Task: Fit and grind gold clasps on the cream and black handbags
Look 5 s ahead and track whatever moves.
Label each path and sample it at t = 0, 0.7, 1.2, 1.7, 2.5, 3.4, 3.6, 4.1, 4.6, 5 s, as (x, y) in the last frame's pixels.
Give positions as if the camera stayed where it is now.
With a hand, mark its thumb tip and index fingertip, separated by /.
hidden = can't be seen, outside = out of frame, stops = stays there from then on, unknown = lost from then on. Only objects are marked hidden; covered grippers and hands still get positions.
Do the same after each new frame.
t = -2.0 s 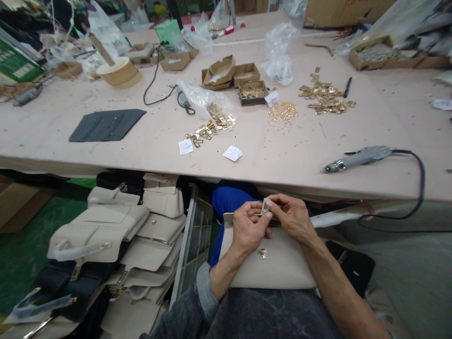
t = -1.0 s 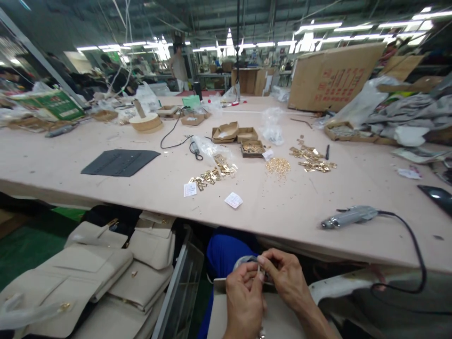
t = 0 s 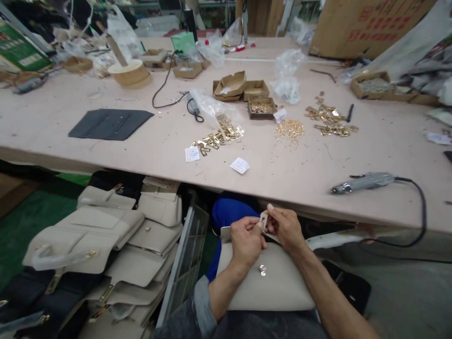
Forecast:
cream handbag: (266, 276) (264, 267) (263, 250) (260, 242) (263, 274) (268, 279) stops
gold clasp plate: hidden hidden hidden hidden (258, 198) (267, 219) stops
left hand: (263, 220)/(265, 222) (266, 221)/(266, 224) (260, 217)/(256, 222) (260, 217)/(252, 218) (258, 215)/(256, 219) (266, 220)/(269, 217) stops
right hand: (266, 206)/(264, 220) (264, 211)/(263, 222) (240, 173)/(242, 174) (204, 150)/(204, 150) (262, 197)/(257, 194) (268, 210)/(270, 207) (268, 210)/(270, 206) (268, 212)/(269, 211) stops

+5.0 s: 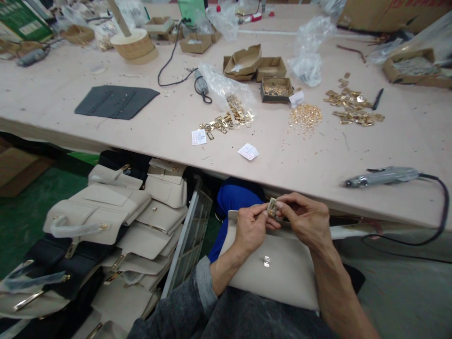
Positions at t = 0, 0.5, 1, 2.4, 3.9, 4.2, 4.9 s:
cream handbag: (270, 265) (271, 264) (271, 264) (271, 267) (278, 247) (278, 248) (277, 240)
grey corded electric rotary tool: (383, 176) (383, 176) (383, 176) (383, 176) (384, 177) (389, 173) (375, 136)
left hand: (272, 210)/(281, 206) (273, 210)/(281, 206) (276, 211)/(282, 207) (272, 214)/(278, 207) (278, 207)/(277, 215) stops
right hand: (277, 204)/(276, 201) (277, 201)/(276, 200) (276, 201)/(275, 199) (277, 206)/(277, 205) (377, 168)/(407, 178) (381, 165)/(400, 172) (375, 119)/(375, 127)

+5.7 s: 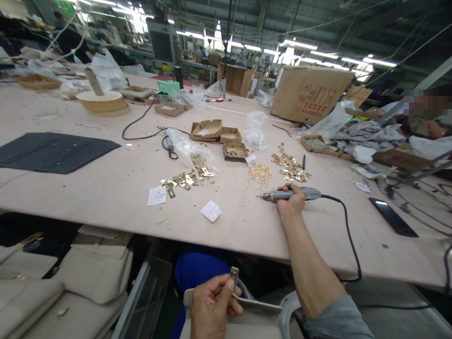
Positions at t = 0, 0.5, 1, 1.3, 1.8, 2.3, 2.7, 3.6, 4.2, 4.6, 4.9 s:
cream handbag: (240, 325) (239, 327) (242, 330) (243, 332) (244, 333) (245, 334) (245, 335) outside outside stops
gold clasp plate: (234, 277) (233, 277) (235, 278) (235, 279) (236, 279) (236, 279) (236, 280) (237, 283) (237, 292) stops
grey corded electric rotary tool: (292, 194) (291, 193) (290, 194) (292, 194) (291, 193) (293, 195) (293, 195) (309, 207) (313, 286) (307, 295) (296, 303)
left hand: (237, 278)/(240, 285) (236, 277)/(239, 287) (238, 279)/(241, 285) (239, 279)/(241, 287) (240, 280)/(242, 288) (240, 280)/(241, 288) (240, 281)/(241, 289) (240, 284)/(244, 296) (239, 294)/(245, 303) (240, 294)/(245, 305) (243, 295)/(246, 306)
right hand: (290, 184)/(294, 187) (290, 183)/(292, 185) (290, 183)/(292, 185) (291, 183)/(293, 186) (289, 183)/(293, 186) (292, 183)/(294, 187) (292, 183)/(296, 188) (309, 194)/(312, 198) (292, 265)/(296, 263) (281, 272)/(284, 271) (261, 279)/(267, 282)

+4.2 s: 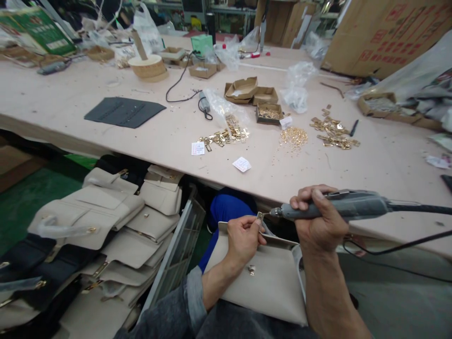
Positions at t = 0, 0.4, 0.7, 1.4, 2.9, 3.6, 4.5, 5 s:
cream handbag: (258, 275) (257, 275) (257, 274) (256, 273) (263, 247) (264, 238) (264, 240) (262, 243)
gold clasp plate: (260, 218) (260, 219) (260, 219) (260, 220) (259, 211) (259, 208) stops
grey corded electric rotary tool: (332, 206) (324, 208) (314, 205) (304, 201) (341, 153) (328, 156) (329, 157) (336, 159)
left hand: (261, 220)/(265, 227) (262, 220)/(265, 228) (265, 220)/(266, 228) (264, 221)/(266, 231) (265, 214)/(263, 215) (263, 208)/(261, 211) stops
right hand: (315, 193)/(319, 194) (303, 197)/(306, 197) (285, 198)/(289, 200) (273, 194)/(277, 200) (343, 139)/(344, 145) (328, 145)/(331, 150) (331, 145)/(334, 150) (340, 145)/(341, 149)

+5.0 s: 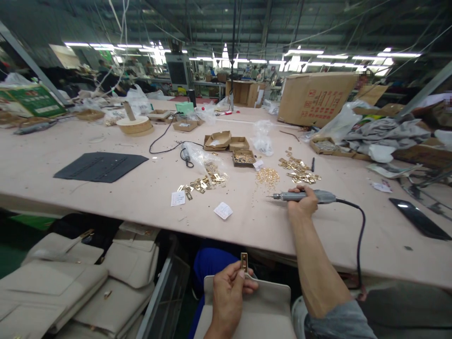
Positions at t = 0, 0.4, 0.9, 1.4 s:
cream handbag: (253, 314) outside outside outside
grey corded electric rotary tool: (304, 197) (319, 241) (300, 272) (295, 281)
left hand: (247, 264)/(249, 263) (248, 269)/(252, 268) (248, 276)/(253, 276) (249, 279)/(254, 274)
right hand: (304, 185)/(306, 188) (309, 227)/(313, 227) (280, 260)/(283, 257) (272, 267)/(275, 264)

